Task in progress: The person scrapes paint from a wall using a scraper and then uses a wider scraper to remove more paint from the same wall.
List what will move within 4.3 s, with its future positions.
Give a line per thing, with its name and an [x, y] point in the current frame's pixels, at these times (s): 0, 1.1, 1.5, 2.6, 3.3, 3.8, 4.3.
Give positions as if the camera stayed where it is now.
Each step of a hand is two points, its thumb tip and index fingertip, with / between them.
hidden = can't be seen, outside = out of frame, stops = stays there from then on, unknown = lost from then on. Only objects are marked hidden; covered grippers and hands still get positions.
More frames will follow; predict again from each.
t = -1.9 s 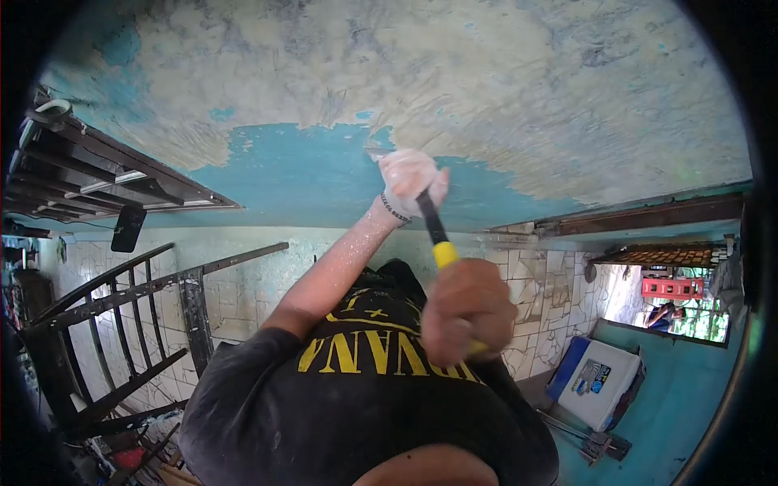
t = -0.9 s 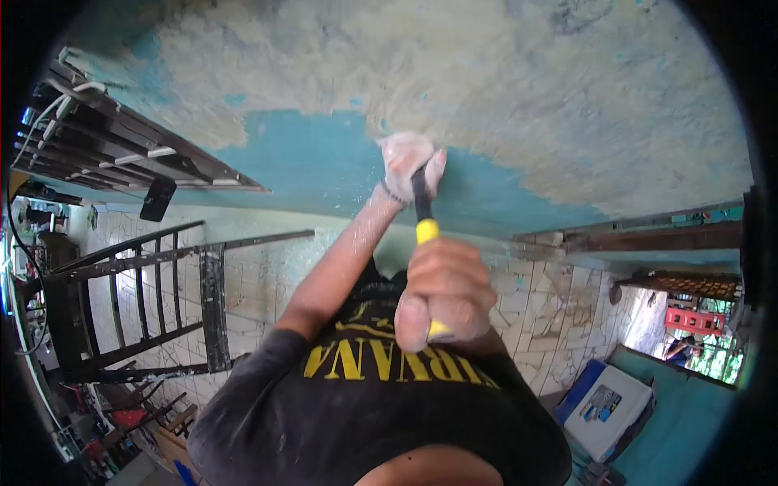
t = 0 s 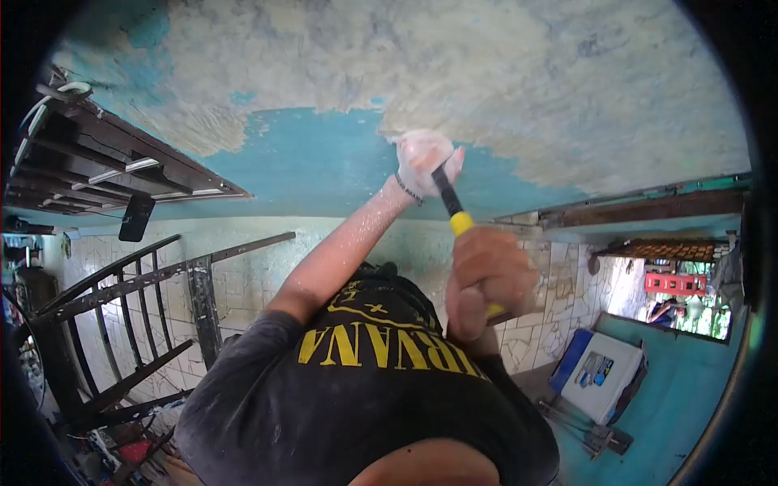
yellow and black paint scraper: [446, 192] [451, 192] [441, 188] [423, 180] [460, 179] [450, 178] [462, 171]
left hand: [458, 150]/[445, 160] [457, 151]/[447, 162] [453, 153]/[440, 164] [435, 154]/[423, 163] [474, 140]/[452, 149] [459, 140]/[440, 152] [472, 142]/[454, 152]
right hand: [469, 298]/[481, 294] [448, 279]/[472, 284] [445, 259]/[464, 263] [429, 243]/[449, 249] [490, 323]/[512, 325] [469, 287]/[484, 289] [527, 302]/[526, 289]

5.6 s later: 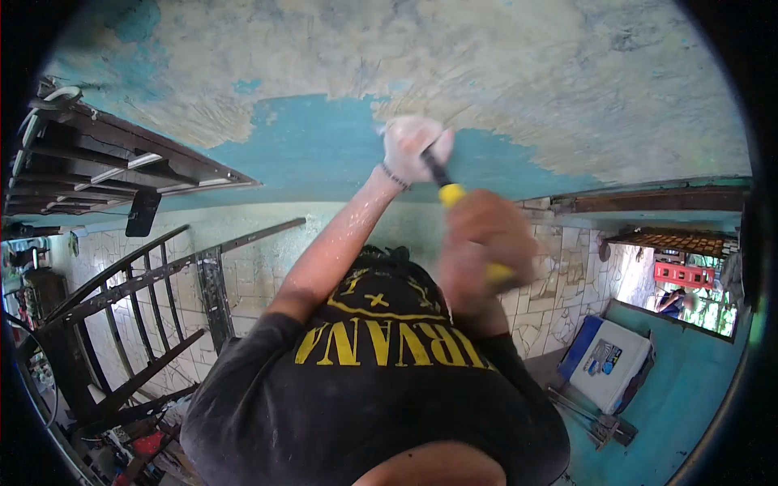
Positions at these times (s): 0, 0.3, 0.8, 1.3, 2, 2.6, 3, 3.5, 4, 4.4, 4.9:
yellow and black paint scraper: [435, 168] [446, 180] [430, 175] [423, 175] [395, 169] [425, 181] [377, 177] [382, 177] [410, 179] [422, 170] [414, 168]
left hand: [449, 134]/[430, 147] [458, 136]/[443, 146] [441, 136]/[426, 148] [437, 130]/[421, 143] [413, 135]/[400, 146] [448, 133]/[430, 139] [409, 141]/[393, 151] [414, 146]/[397, 159] [436, 144]/[415, 152] [444, 137]/[423, 148] [437, 143]/[416, 153]
right hand: [467, 244]/[474, 252] [482, 295]/[483, 285] [437, 260]/[456, 261] [429, 299]/[456, 297] [388, 226]/[405, 232] [443, 317]/[458, 307] [359, 255]/[377, 261] [349, 222]/[367, 226] [424, 271]/[446, 269] [435, 269]/[451, 269] [409, 232]/[416, 230]

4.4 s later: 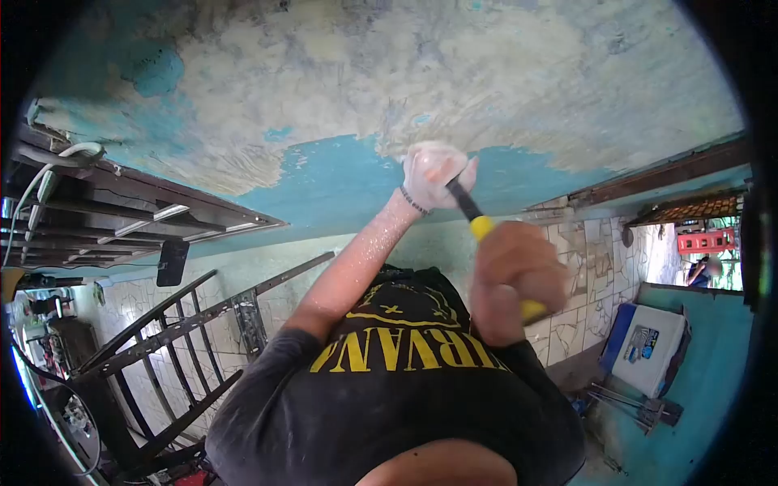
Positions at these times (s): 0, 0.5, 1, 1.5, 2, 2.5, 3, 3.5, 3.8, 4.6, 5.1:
yellow and black paint scraper: [463, 199] [452, 196] [445, 230] [438, 232] [440, 226] [466, 224] [482, 217] [492, 218] [495, 210] [499, 203] [489, 214]
left hand: [472, 162]/[454, 175] [464, 167]/[447, 179] [438, 229]/[431, 226] [479, 253]/[474, 248] [454, 205]/[443, 212] [484, 204]/[477, 221] [499, 199]/[493, 210] [508, 199]/[502, 211] [517, 192]/[510, 205] [529, 191]/[518, 204] [509, 199]/[503, 211]
right hand: [500, 290]/[509, 288] [464, 260]/[468, 256] [484, 251]/[487, 246] [433, 257]/[438, 258] [427, 236]/[429, 245] [452, 237]/[452, 241] [472, 228]/[473, 230] [486, 230]/[486, 239] [479, 223]/[478, 229] [470, 226]/[474, 231] [475, 229]/[476, 231]

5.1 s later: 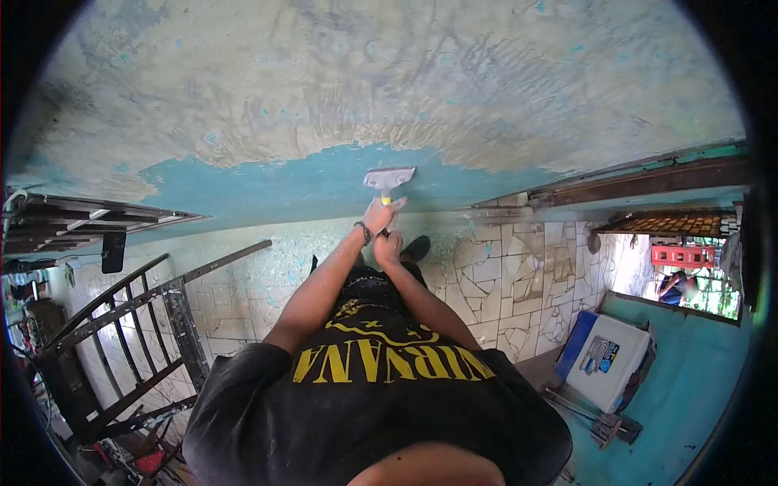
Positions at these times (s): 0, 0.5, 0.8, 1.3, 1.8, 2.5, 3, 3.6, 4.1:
yellow and black paint scraper: [385, 215] [386, 212] [383, 214] [423, 212] [533, 210] [729, 238] [444, 189] [511, 198] [449, 198]
left hand: [404, 200]/[395, 214] [405, 191]/[394, 211] [400, 198]/[390, 212] [414, 177]/[419, 200] [507, 135]/[521, 204] [676, 184]/[664, 163] [457, 177]/[440, 185] [528, 168]/[499, 173] [461, 170]/[443, 176]
right hand: [374, 231]/[377, 232] [378, 227]/[379, 232] [377, 230]/[381, 234] [471, 268]/[478, 250] [632, 399]/[615, 356] unknown

